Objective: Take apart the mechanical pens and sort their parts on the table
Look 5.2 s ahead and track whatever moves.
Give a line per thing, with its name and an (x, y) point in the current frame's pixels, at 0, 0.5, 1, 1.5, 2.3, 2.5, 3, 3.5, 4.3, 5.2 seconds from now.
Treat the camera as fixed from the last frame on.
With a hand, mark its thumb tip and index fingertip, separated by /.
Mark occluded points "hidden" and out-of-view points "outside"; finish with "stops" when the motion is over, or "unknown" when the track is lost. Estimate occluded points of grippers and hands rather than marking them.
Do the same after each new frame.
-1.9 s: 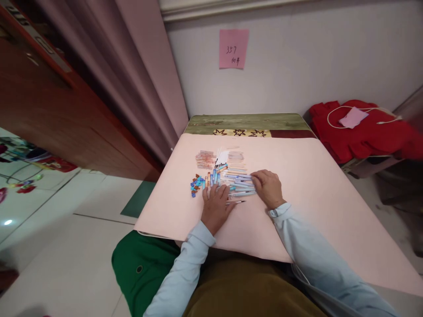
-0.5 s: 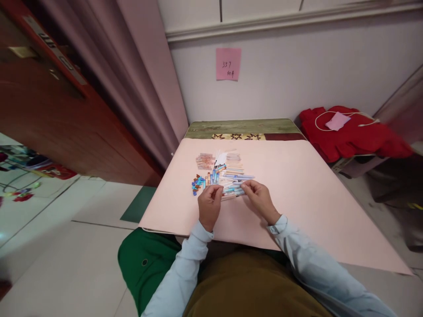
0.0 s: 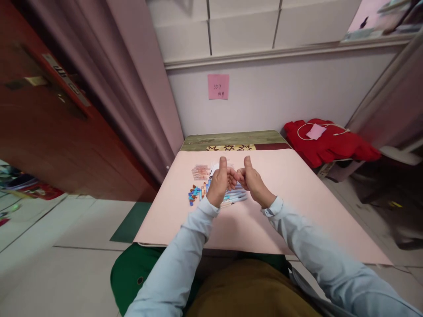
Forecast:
left hand: (221, 157)/(238, 180) (219, 133)/(241, 160) (219, 135)/(241, 163) (217, 137)/(242, 164) (199, 192)/(199, 194) (198, 194)/(198, 193) (199, 194)/(199, 192) (221, 204)/(221, 203) (223, 207)/(223, 205) (221, 204)/(223, 201)
right hand: (248, 156)/(245, 180) (261, 128)/(251, 159) (261, 132)/(251, 162) (257, 135)/(250, 164) (244, 178)/(244, 180) (247, 173)/(246, 173) (247, 174)/(246, 175) (244, 181)/(244, 183) (245, 183)/(245, 183) (247, 183)/(244, 183)

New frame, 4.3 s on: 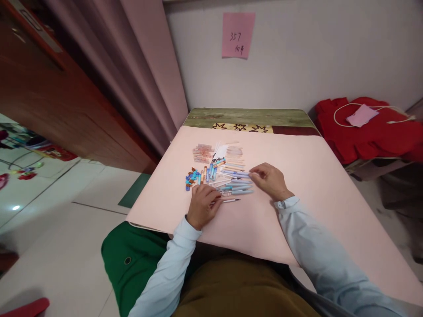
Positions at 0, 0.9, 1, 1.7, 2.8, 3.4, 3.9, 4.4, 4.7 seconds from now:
left hand: (222, 199)/(222, 196) (220, 197)/(223, 192) (222, 198)/(224, 193) (213, 191)/(215, 183) (209, 188)/(210, 187) (209, 188)/(210, 187) (210, 190)/(211, 190) (210, 190)/(213, 185) (212, 189)/(215, 186)
right hand: (252, 174)/(252, 173) (255, 175)/(251, 174) (251, 178)/(247, 176) (242, 181)/(239, 181) (250, 176)/(249, 177) (248, 181)/(249, 183) (254, 180)/(253, 180) (260, 179)/(257, 176) (261, 177)/(259, 171)

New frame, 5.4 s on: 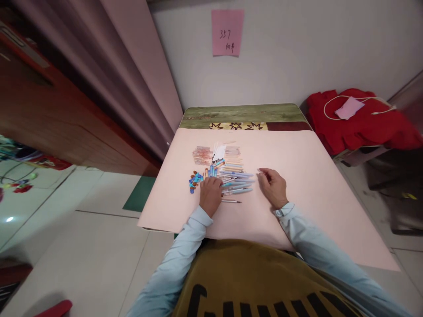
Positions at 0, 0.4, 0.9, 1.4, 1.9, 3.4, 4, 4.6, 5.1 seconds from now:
light blue pen cap section: hidden (201, 181) (203, 189) (203, 190) (204, 193) (208, 193) (203, 195) (206, 195) (208, 196)
white ink refill with dark tip: (231, 201) (231, 201) (231, 201) (231, 201) (231, 201) (238, 182) (239, 185) (243, 183) (243, 183)
left hand: (221, 186)/(223, 187) (206, 187)/(203, 182) (206, 193)/(206, 190) (205, 194)/(206, 191) (204, 195)/(202, 182) (210, 198)/(207, 186) (205, 198)/(205, 193) (205, 198)/(205, 186) (208, 200)/(206, 186)
right hand: (262, 174)/(260, 170) (263, 174)/(262, 170) (257, 177)/(256, 175) (237, 192)/(239, 190) (240, 193)/(241, 192) (249, 188)/(251, 189) (251, 187)/(250, 186) (255, 184)/(255, 185) (255, 184)/(255, 184)

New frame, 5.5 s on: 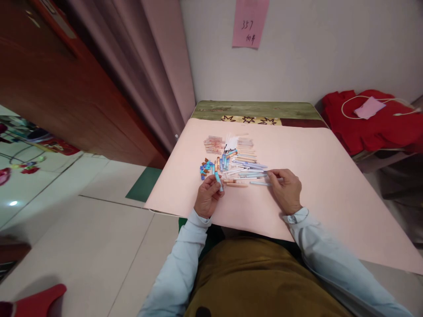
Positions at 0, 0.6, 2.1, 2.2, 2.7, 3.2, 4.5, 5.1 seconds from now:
light blue pen cap section: (218, 180) (220, 183) (218, 168) (219, 166) (221, 170) (230, 174) (210, 170) (211, 171)
left hand: (221, 183)/(220, 177) (223, 185)/(223, 180) (220, 173)/(220, 171) (221, 171)/(221, 169) (221, 175)/(225, 174) (232, 187)/(232, 184) (216, 178)/(208, 175) (211, 181)/(209, 174)
right hand: (271, 173)/(269, 174) (271, 173)/(269, 174) (268, 173)/(266, 174) (268, 173)/(266, 173) (257, 173)/(255, 173) (236, 178)/(231, 166) (283, 167)/(281, 167) (281, 170)/(278, 169)

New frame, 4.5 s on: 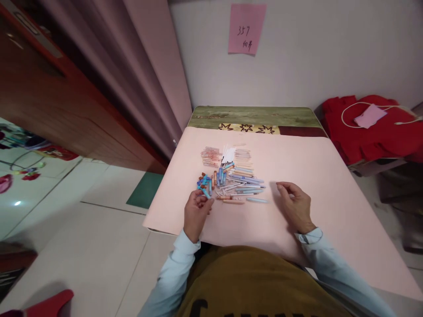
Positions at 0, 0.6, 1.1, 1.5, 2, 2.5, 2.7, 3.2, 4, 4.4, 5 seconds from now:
blue pen cap with orange tip: (228, 167) (228, 167) (228, 167) (228, 167) (228, 167) (228, 167) (228, 167) (229, 166) (210, 172) (215, 176) (217, 178)
left hand: (213, 199)/(205, 194) (208, 198)/(206, 191) (226, 202)/(227, 201) (233, 205)/(234, 198) (232, 205)/(234, 197) (232, 190)/(231, 181) (230, 182)/(229, 175) (225, 170)/(226, 167) (209, 175)/(210, 176) (217, 184)/(215, 182) (233, 204)/(234, 199)
right hand: (280, 186)/(278, 184) (278, 189)/(276, 186) (266, 180)/(264, 179) (258, 186)/(256, 186) (261, 185)/(259, 185) (261, 184)/(258, 177) (261, 183)/(259, 179) (261, 183)/(259, 180) (261, 183)/(260, 180) (263, 182)/(262, 180) (265, 181)/(262, 178)

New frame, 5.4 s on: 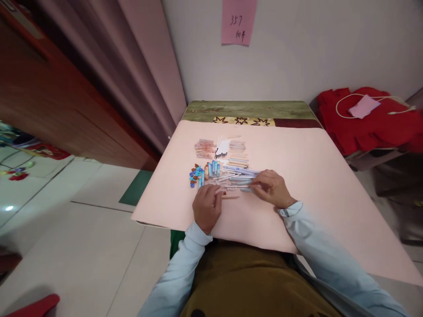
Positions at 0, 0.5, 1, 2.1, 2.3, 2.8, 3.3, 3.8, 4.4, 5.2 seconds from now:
peach pen barrel: (229, 197) (228, 198) (224, 195) (225, 198) (223, 198) (221, 196) (221, 196) (220, 195) (219, 202) (219, 202)
left hand: (219, 193)/(221, 188) (224, 200)/(224, 194) (217, 195)/(220, 190) (222, 198)/(222, 196) (220, 196)/(220, 195) (215, 195)/(217, 194) (217, 195)/(219, 190) (217, 194)/(218, 191) (198, 194)/(199, 184) (218, 203)/(221, 200)

